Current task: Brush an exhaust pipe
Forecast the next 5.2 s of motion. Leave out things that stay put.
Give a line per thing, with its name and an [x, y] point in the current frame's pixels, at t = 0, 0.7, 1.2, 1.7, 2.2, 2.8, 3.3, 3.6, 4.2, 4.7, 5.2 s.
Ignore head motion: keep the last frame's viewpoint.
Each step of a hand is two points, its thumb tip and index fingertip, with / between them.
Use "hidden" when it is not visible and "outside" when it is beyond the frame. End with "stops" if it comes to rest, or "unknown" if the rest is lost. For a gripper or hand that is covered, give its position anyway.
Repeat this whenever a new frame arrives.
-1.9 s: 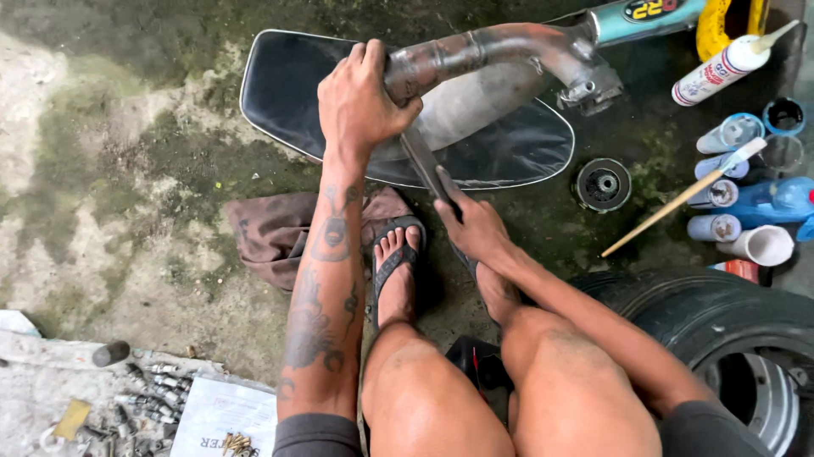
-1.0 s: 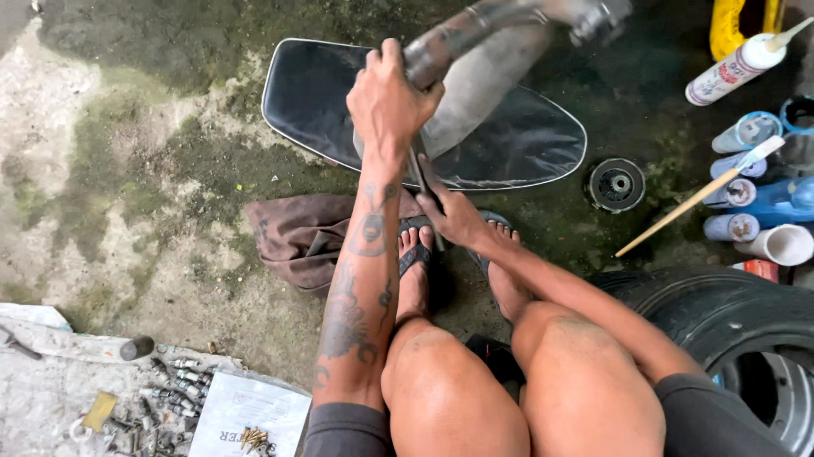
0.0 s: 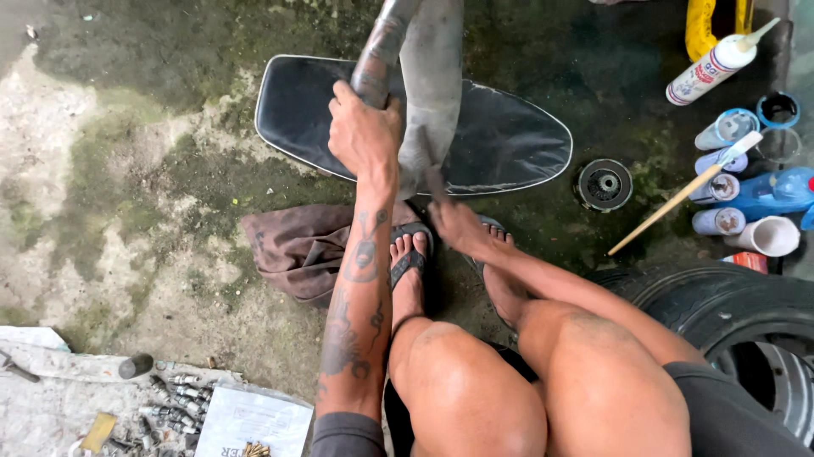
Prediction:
curved metal exhaust pipe: [431, 76] [456, 77] [464, 84] [478, 97] [495, 79] [447, 104] [433, 102] [430, 109] [427, 115] [419, 104] [432, 108]
wire brush: [431, 171] [448, 152] [441, 190] [446, 190] [458, 160] [444, 147] [486, 85] [467, 101] [462, 134] [462, 129] [478, 148]
left hand: [392, 97]/[354, 99] [406, 122]/[369, 107] [417, 122]/[380, 106] [411, 122]/[375, 99] [449, 54]/[423, 42] [368, 117]/[348, 117] [388, 170]/[359, 200] [370, 161]/[340, 185] [347, 137]/[325, 161] [344, 143]/[326, 173] [350, 133]/[321, 154]
right hand: [430, 206]/[436, 220] [448, 181]/[454, 181] [445, 222]/[447, 208] [453, 220]/[453, 185] [462, 184]/[467, 154] [450, 174]/[457, 148] [467, 114]/[502, 109] [455, 124]/[489, 120] [446, 150]/[468, 153] [432, 140]/[474, 146] [466, 153]/[481, 168]

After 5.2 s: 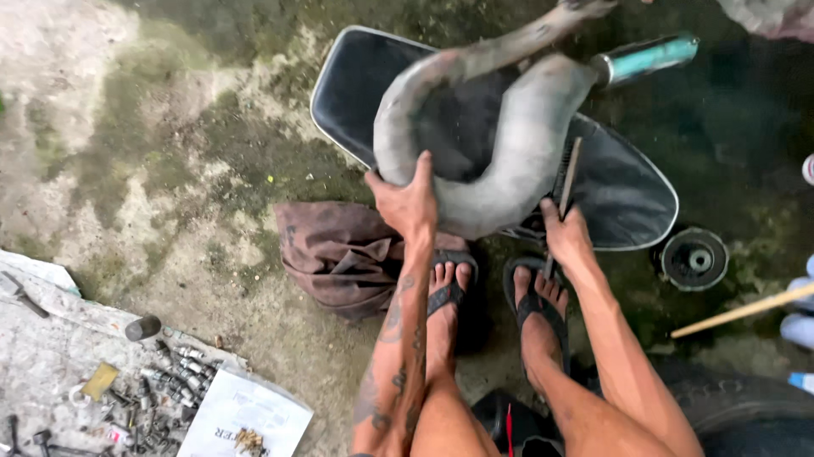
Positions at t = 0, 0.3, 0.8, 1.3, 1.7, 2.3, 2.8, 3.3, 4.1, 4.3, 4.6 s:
curved metal exhaust pipe: [529, 140] [565, 146] [545, 135] [542, 141] stops
wire brush: [565, 193] [575, 211] [569, 185] [497, 226] [567, 173] [498, 231] [534, 192] [581, 163] [520, 224] [568, 158] [535, 204]
left hand: [427, 154]/[385, 165] [482, 156]/[425, 142] [435, 145]/[403, 159] [432, 154]/[382, 167] [424, 145]/[389, 141] [404, 148]/[386, 140] stops
right hand: [550, 198]/[560, 213] [554, 212]/[557, 233] [563, 213]/[598, 183] [491, 252]/[505, 250] [565, 202]/[570, 164] [503, 267]/[502, 234] [526, 222]/[540, 189] [568, 196]/[587, 162] [514, 258]/[519, 223] [538, 191]/[548, 161] [513, 240]/[534, 195]

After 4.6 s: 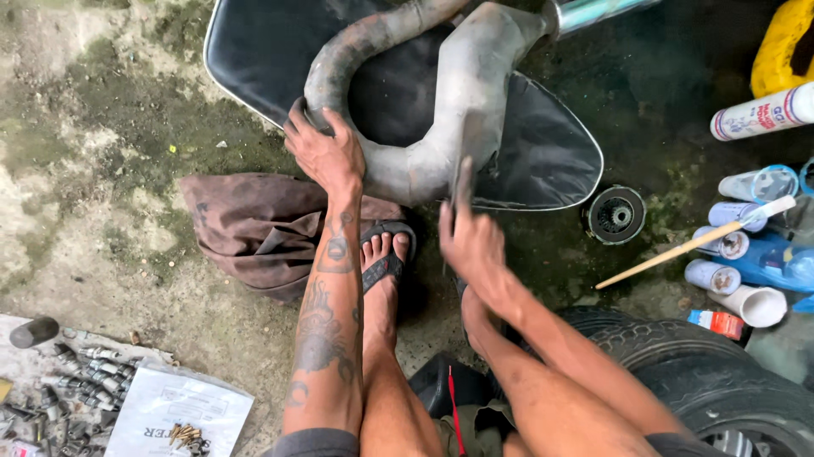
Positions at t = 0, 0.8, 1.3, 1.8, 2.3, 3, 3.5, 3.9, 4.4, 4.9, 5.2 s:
wire brush: [466, 168] [490, 155] [488, 157] [505, 117] [481, 135] [450, 169] [455, 159] [466, 128] [465, 154] [462, 178] [436, 148]
right hand: [445, 208]/[464, 159] [471, 162]/[500, 138] [454, 164]/[484, 125] [479, 153]/[498, 102] [474, 180]/[474, 128] [441, 211]/[449, 166] [444, 194]/[452, 153] [454, 172]/[468, 129] [457, 193]/[465, 150] [457, 215]/[458, 186] [422, 193]/[430, 145]

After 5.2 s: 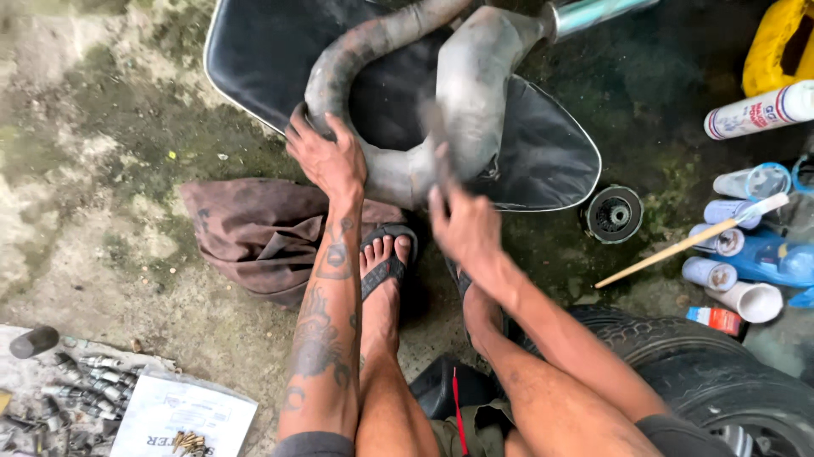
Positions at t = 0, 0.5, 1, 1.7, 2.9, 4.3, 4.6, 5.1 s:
wire brush: [439, 150] [450, 136] [484, 92] [458, 143] [451, 117] [516, 135] [500, 126] [441, 178]
right hand: [426, 195]/[433, 147] [433, 174]/[442, 127] [464, 137]/[473, 85] [447, 182]/[457, 136] [437, 161]/[443, 109] [507, 159]/[531, 164] [486, 194]/[485, 181] [459, 210]/[443, 175]

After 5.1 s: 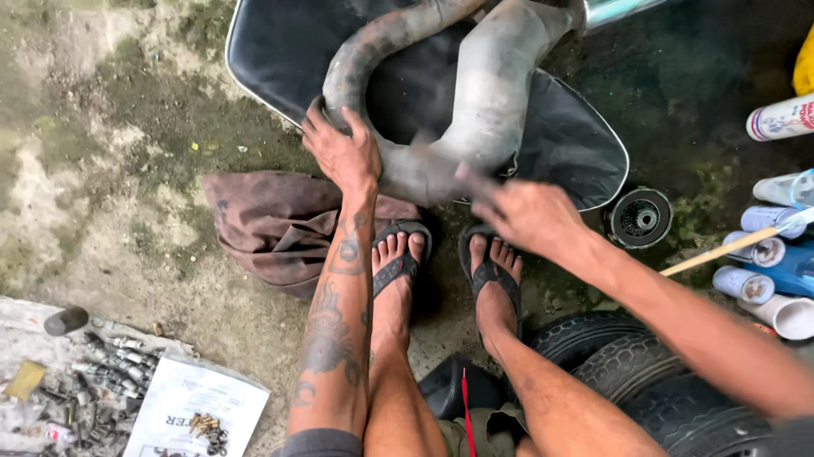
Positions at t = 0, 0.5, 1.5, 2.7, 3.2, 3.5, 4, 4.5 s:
wire brush: [458, 174] [530, 102] [527, 125] [436, 173] [420, 186] [421, 199] [452, 157] [422, 202]
right hand: [476, 208]/[460, 172] [520, 143]/[538, 143] [501, 181]/[509, 162] [433, 216]/[444, 195] [421, 235]/[419, 187] [424, 244]/[420, 197] [451, 205]/[463, 150] [417, 249]/[416, 203]

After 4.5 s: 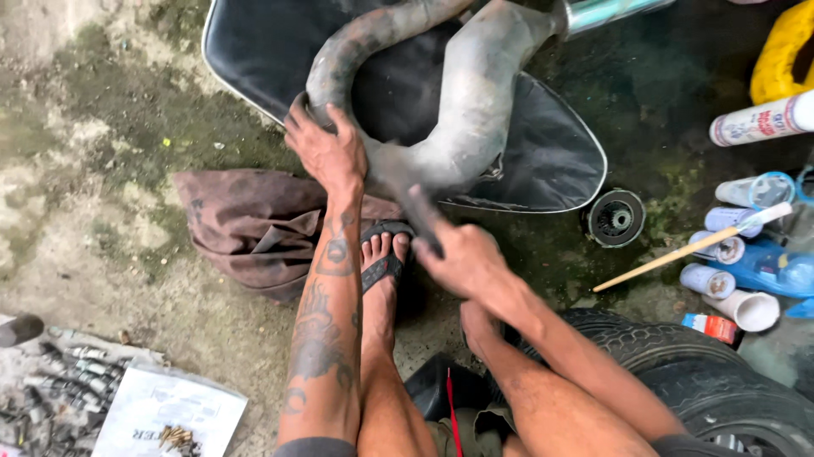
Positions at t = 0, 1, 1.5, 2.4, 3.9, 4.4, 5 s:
wire brush: [413, 201] [443, 162] [415, 191] [443, 160] [477, 128] [439, 175] [480, 133]
right hand: [409, 248]/[406, 202] [428, 214]/[434, 175] [415, 246]/[415, 188] [436, 219]/[441, 161] [456, 185]/[470, 129] [443, 220]/[442, 186] [477, 183]/[482, 141]

